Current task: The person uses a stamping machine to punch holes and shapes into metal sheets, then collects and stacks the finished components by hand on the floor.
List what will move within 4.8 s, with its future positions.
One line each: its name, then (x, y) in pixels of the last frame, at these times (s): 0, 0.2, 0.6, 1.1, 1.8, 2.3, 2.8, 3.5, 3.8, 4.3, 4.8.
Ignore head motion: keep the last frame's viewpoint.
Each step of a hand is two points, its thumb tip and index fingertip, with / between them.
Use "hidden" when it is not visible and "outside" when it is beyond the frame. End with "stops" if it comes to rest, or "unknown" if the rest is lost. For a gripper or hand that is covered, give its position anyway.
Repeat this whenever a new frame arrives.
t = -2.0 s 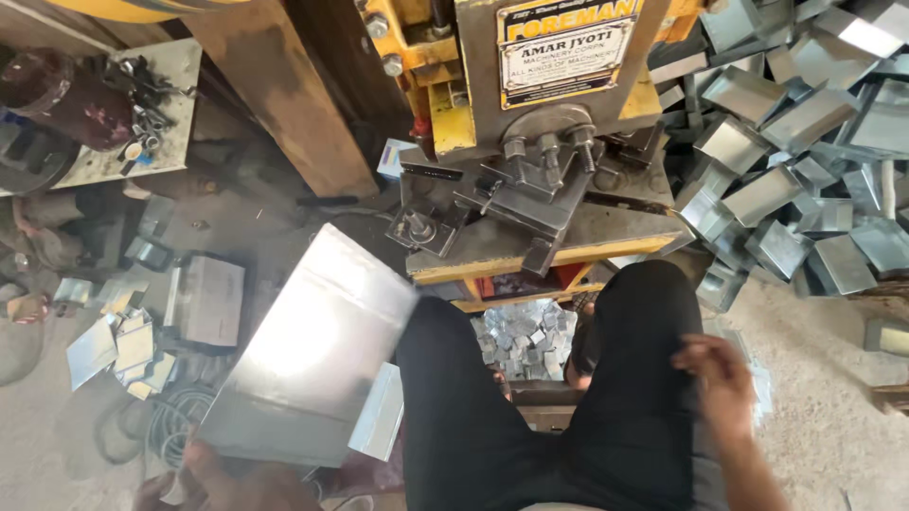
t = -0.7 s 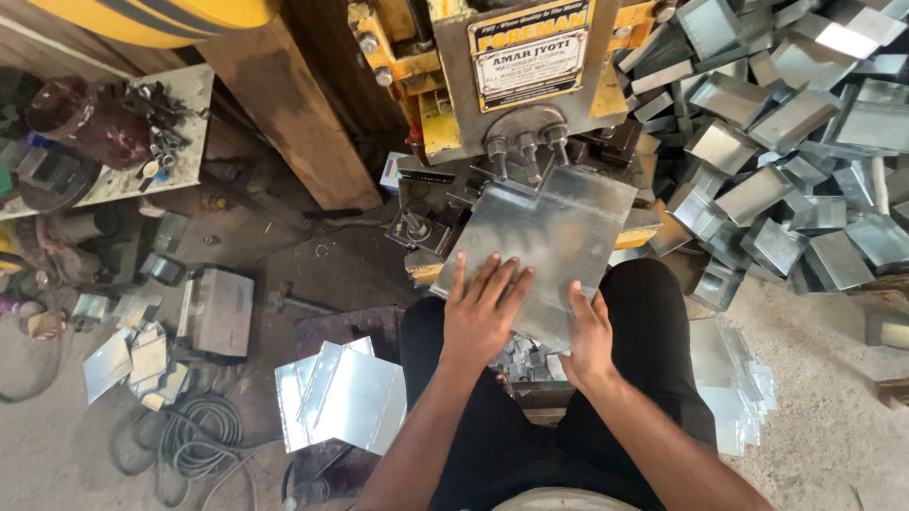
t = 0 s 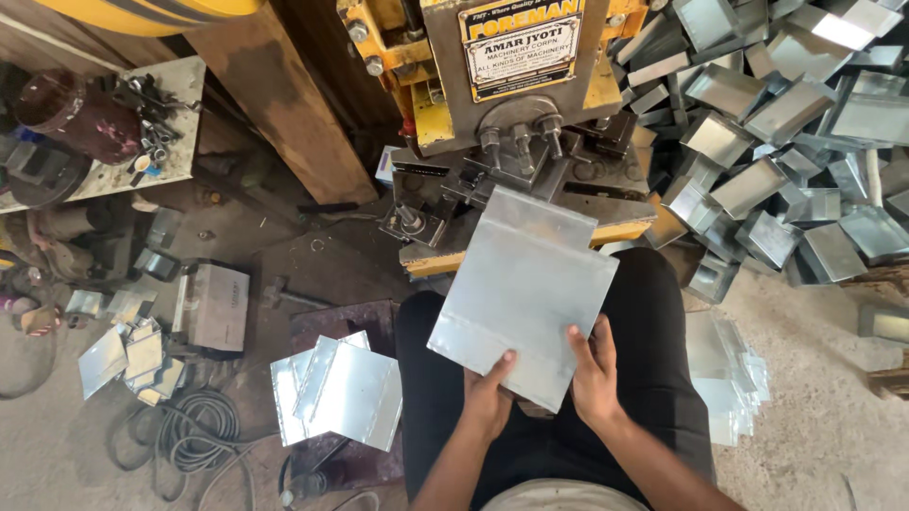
galvanized metal sheet: (523, 298) (524, 248) (527, 257) (549, 292) (537, 240) (537, 238) (536, 237) (526, 277) (531, 252) (530, 242) (735, 272)
left hand: (511, 353)/(491, 328) (509, 295)/(484, 273) (510, 285)/(474, 269) (436, 424)/(502, 369) (556, 404)/(544, 325) (505, 294)/(530, 264) (513, 289)/(532, 261) (503, 325)/(487, 304) (503, 279)/(478, 262) (497, 282)/(486, 268) (388, 391)/(372, 363)
right hand: (570, 325)/(571, 311) (569, 272)/(575, 250) (612, 262)/(640, 231) (579, 327)/(591, 306) (572, 265)/(578, 244) (573, 250)/(581, 229) (589, 243)/(582, 226) (576, 295)/(581, 270) (575, 253)/(580, 232) (575, 251)/(580, 233) (814, 319)/(781, 288)

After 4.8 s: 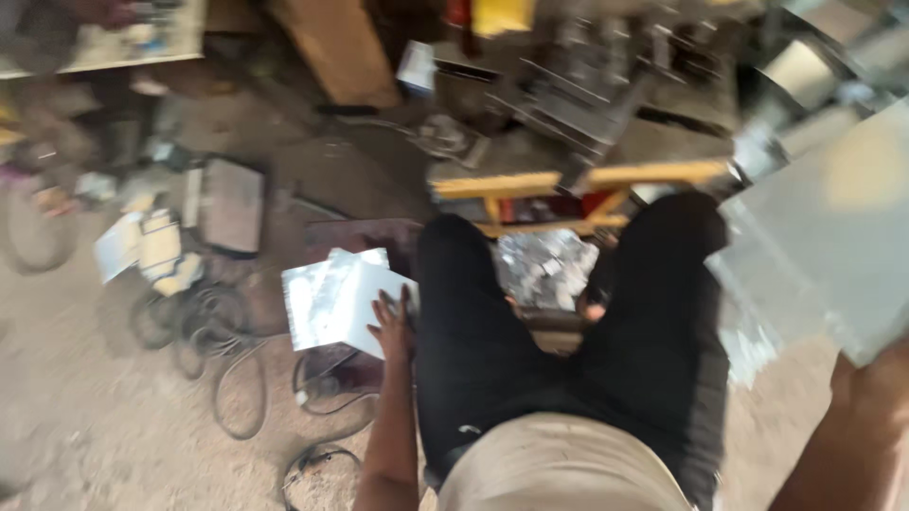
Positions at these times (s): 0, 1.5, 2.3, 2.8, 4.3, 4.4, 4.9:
galvanized metal sheet: (831, 234) (756, 335) stops
galvanized metal sheet: (369, 305) (589, 246) (600, 196) (603, 210) (567, 282) (630, 238) (593, 169)
left hand: (403, 310)/(388, 281) (508, 288)/(483, 264) (560, 237)/(586, 207) (560, 247)/(580, 223) (473, 364)/(497, 269) (450, 407)/(502, 299) (602, 349)/(605, 266)
right hand: outside/(877, 258) (614, 292)/(615, 265) (637, 206)/(638, 187) (692, 217)/(634, 189) (640, 284)/(672, 254) (639, 290)/(661, 268) (649, 186)/(640, 169)

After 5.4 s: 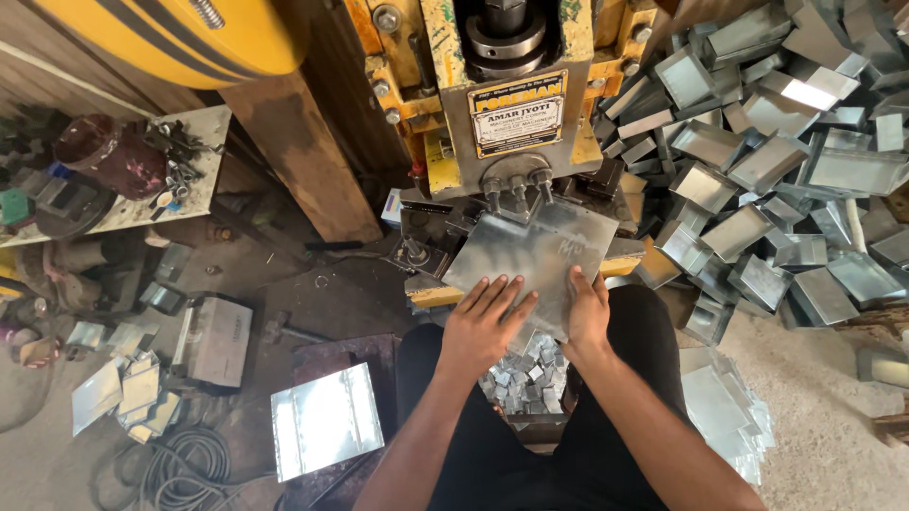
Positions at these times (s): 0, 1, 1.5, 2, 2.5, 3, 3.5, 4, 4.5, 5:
galvanized metal sheet: (530, 265) (527, 268) (532, 272) (627, 303) (855, 365) (710, 401) stops
galvanized metal sheet: (327, 422) (327, 422) (327, 422) (322, 416) (360, 385) (405, 348) (533, 335) (529, 281) (530, 283) (506, 319)
left hand: (516, 316)/(535, 290) (496, 303)/(482, 286) (496, 304)/(481, 289) (379, 351)/(340, 352) (324, 384)/(315, 378) (330, 369)/(311, 347) (460, 397)/(438, 375) (523, 374)/(518, 329) (501, 312)/(518, 287) (494, 381)/(493, 364)
right hand: (581, 267)/(576, 253) (569, 279)/(568, 263) (567, 280)/(567, 267) (671, 323)/(672, 303) (894, 419)/(908, 415) (809, 398)/(809, 394) (552, 375)/(542, 367) (559, 299)/(549, 295) (554, 295)/(544, 292) (558, 356)/(559, 342)

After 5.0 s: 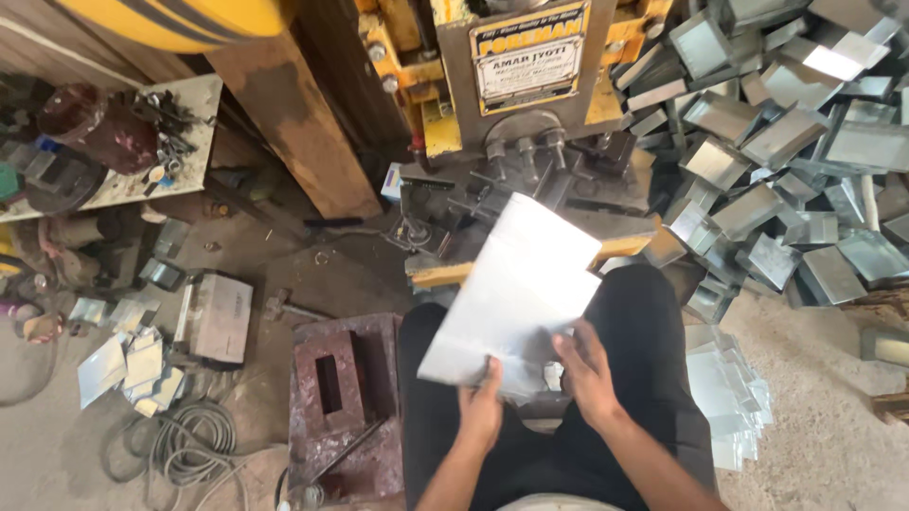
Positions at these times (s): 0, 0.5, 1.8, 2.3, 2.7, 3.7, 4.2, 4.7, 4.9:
galvanized metal sheet: (508, 295) (527, 258) (539, 249) (533, 248) (553, 299) (537, 240) stops
left hand: (495, 358)/(494, 340) (512, 283)/(507, 270) (542, 370)/(533, 298) (516, 306)/(532, 278) (536, 368)/(546, 334) (524, 299)/(541, 274) stops
right hand: (561, 334)/(562, 319) (581, 253)/(577, 236) (580, 252)/(584, 234) (608, 251)/(579, 239) (620, 321)/(587, 306) (580, 254)/(571, 249) stops

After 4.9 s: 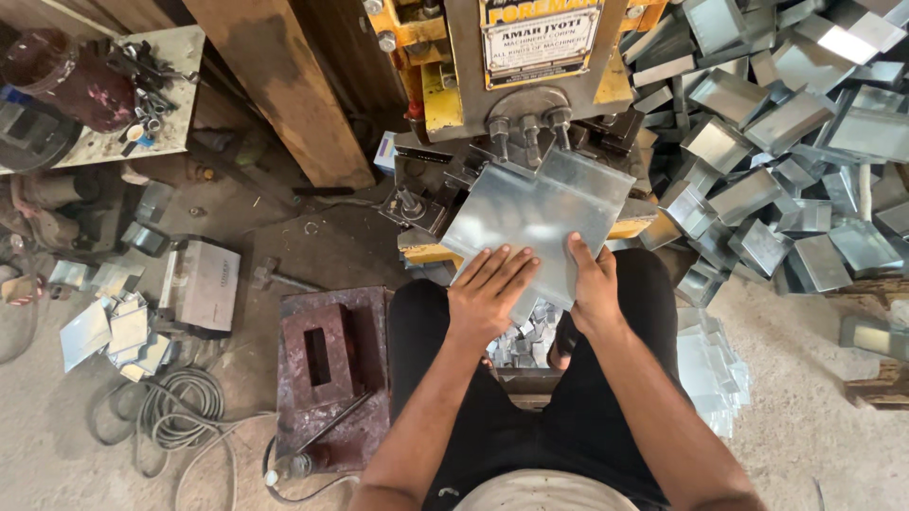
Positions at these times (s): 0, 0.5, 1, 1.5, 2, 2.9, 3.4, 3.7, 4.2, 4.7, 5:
galvanized metal sheet: (537, 230) (537, 286) (530, 234) (531, 235) (546, 248) (541, 243) (523, 226) (523, 230) (727, 269) (874, 260) outside
left hand: (513, 283)/(533, 259) (481, 341)/(493, 324) (497, 276)/(484, 260) (498, 265)/(483, 248) (419, 302)/(433, 290) (408, 233)/(413, 231) (404, 308)/(398, 307) (504, 377)/(499, 371) (682, 353)/(695, 345) outside outside
right hand: (573, 238)/(563, 232) (585, 294)/(562, 280) (574, 256)/(577, 235) (576, 242)/(583, 221) (603, 261)/(595, 246) (597, 256)/(586, 245) (580, 234)/(572, 222) (581, 237)/(578, 228) (764, 293)/(759, 280) (885, 290)/(880, 281) outside

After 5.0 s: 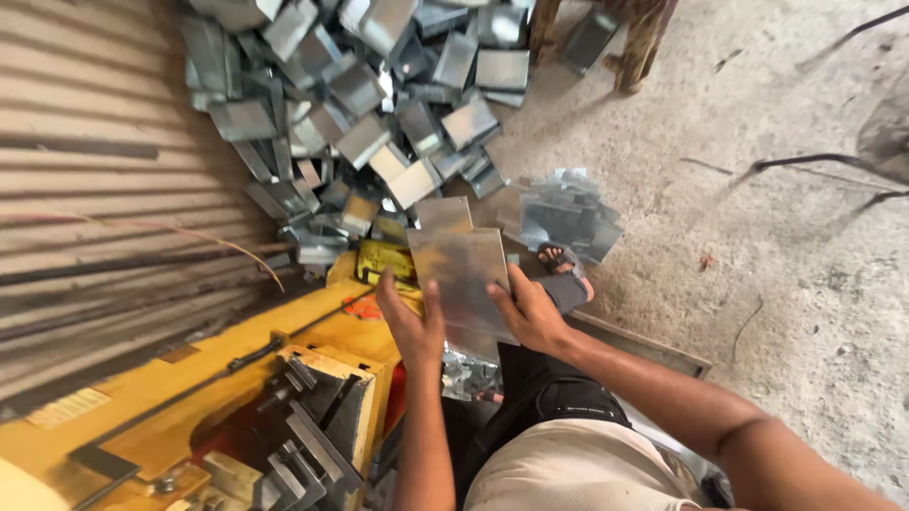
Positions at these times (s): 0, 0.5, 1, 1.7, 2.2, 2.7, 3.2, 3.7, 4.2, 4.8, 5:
galvanized metal sheet: (565, 217) (565, 217) (565, 217) (565, 217) (565, 217) (565, 217) (565, 217) (565, 217) (556, 215) (510, 265) (513, 273)
galvanized metal sheet: (460, 278) (554, 279) (616, 169) (396, 85) (544, 53) (559, 153) (517, 209) (503, 178) (521, 183) (510, 252) (512, 265)
left hand: (430, 284)/(389, 268) (489, 229)/(484, 217) (402, 271)/(392, 271) (393, 219)/(393, 223) (547, 284)/(543, 285) (569, 285)/(557, 280) (559, 243)/(539, 253) (558, 214)/(522, 211) (550, 214)/(533, 221) (504, 269)/(498, 276) (507, 275)/(504, 281)
right hand: (491, 288)/(495, 281) (600, 296)/(600, 287) (658, 175)/(660, 177) (416, 66)/(440, 60) (555, 28)/(547, 18) (566, 138)/(566, 131) (518, 199)/(516, 194) (504, 172)/(498, 167) (516, 174)/(519, 167) (504, 250)/(502, 246) (513, 264)/(510, 261)

